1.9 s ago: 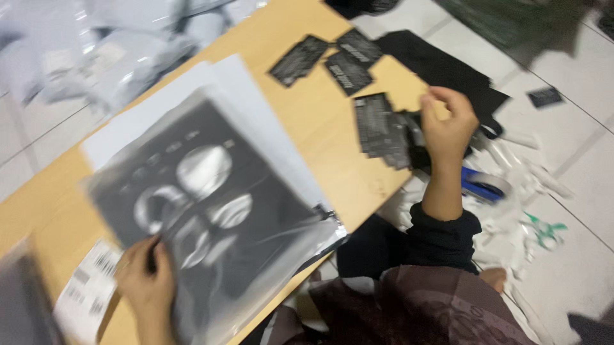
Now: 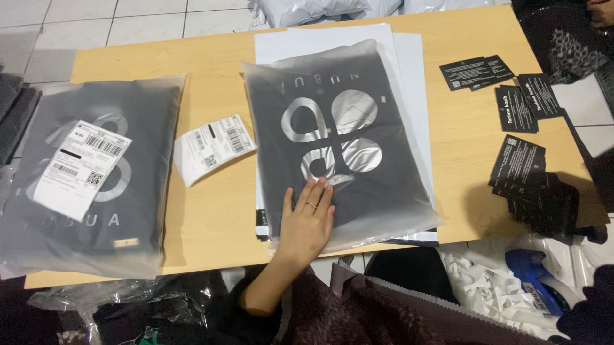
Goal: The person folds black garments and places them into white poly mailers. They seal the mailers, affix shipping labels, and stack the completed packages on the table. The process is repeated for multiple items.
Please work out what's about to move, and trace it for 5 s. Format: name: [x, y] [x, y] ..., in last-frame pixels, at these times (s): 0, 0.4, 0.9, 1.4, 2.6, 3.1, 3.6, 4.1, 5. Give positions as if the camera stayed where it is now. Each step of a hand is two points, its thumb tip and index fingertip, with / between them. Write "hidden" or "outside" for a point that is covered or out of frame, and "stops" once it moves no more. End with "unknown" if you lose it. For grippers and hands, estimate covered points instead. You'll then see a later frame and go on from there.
black tote bag with silver logo: hidden [511, 102] [426, 90] [422, 91] [381, 90] [386, 88] [382, 90] [364, 82] [354, 90]
frosted garment bag with shipping label on top: [91, 177] [91, 177] [91, 177] [91, 177] [91, 177] [89, 171] [100, 174] [112, 211] [110, 230]
frosted bag with black garment: [341, 149] [341, 149] [322, 147] [323, 153] [314, 148] [303, 149] stops
left hand: [331, 209]/[328, 187] [329, 192]/[308, 158] [321, 166]/[308, 144] [324, 181]/[306, 142] [325, 172]/[309, 135] [188, 102]/[147, 89] [152, 146]/[121, 133] [177, 209]/[144, 186] [188, 220]/[148, 200]
right hand: [567, 177]/[567, 162] [451, 166]/[433, 148] [342, 166]/[350, 136] [343, 176]/[351, 141] [349, 168]/[353, 142] [352, 168]/[356, 142] [350, 167]/[353, 141] [352, 165]/[355, 141] [378, 174]/[384, 159]

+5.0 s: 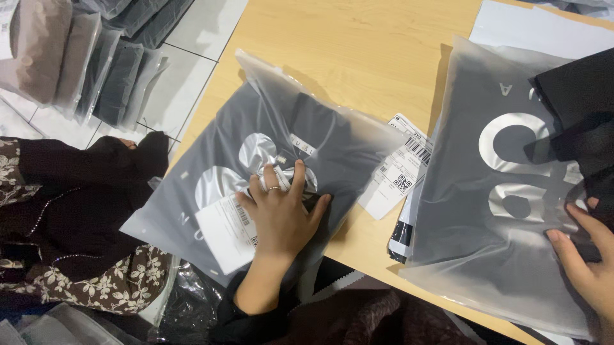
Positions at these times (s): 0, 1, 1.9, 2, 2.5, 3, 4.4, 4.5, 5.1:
black tote bag with silver logo: [583, 120] outside outside outside outside [609, 290] [577, 191] [598, 165] [567, 196]
frosted garment bag with shipping label on top: [261, 182] [261, 164] [281, 146] stops
frosted bag with black garment: [508, 187] [508, 187] [508, 187] [508, 187] [508, 187] [508, 187] [508, 187] [556, 232] [538, 219]
left hand: [325, 199]/[299, 163] [320, 196]/[309, 132] [528, 343]/[560, 339] outside outside outside [422, 286]/[422, 260] [432, 284]/[426, 253] [422, 278]/[405, 234]
right hand: [552, 238]/[572, 225] [583, 235]/outside outside outside outside outside outside outside outside

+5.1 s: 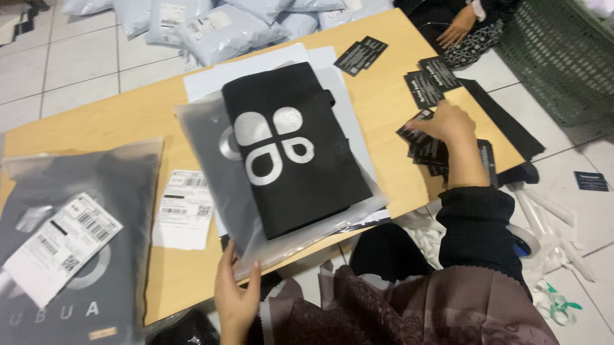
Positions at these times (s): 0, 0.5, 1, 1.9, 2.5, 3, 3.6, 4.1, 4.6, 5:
black tote bag with silver logo: [293, 149] [293, 149] [303, 150] [356, 85] [360, 95] [321, 118] stops
frosted bag with black garment: [273, 172] [288, 176] [285, 174] [280, 159] [279, 146] [276, 150] stops
white shipping label: [184, 209] [184, 209] [184, 209] [184, 209] [184, 209] [184, 209] [184, 209] [184, 209] [191, 196] [195, 203]
black thank-you card: [418, 128] [392, 115] [315, 159] [377, 108] [380, 106] [342, 119] [341, 121] [337, 121] [335, 122] [328, 124]
left hand: [258, 263]/[230, 243] [260, 262]/[232, 241] [263, 259]/[236, 240] [278, 205]/[247, 184] [280, 174]/[251, 164] [278, 169]/[250, 164] [279, 173]/[249, 165] [280, 172]/[248, 163] [237, 199]/[205, 200] [244, 197]/[210, 200]
right hand: [406, 128]/[434, 106] [395, 103]/[404, 68] [323, 140]/[348, 115] [382, 99]/[367, 92] [387, 102]/[372, 89] [353, 116]/[344, 100] [352, 117]/[345, 101] [352, 118]/[344, 102] [353, 120]/[345, 104] [350, 119]/[341, 99]

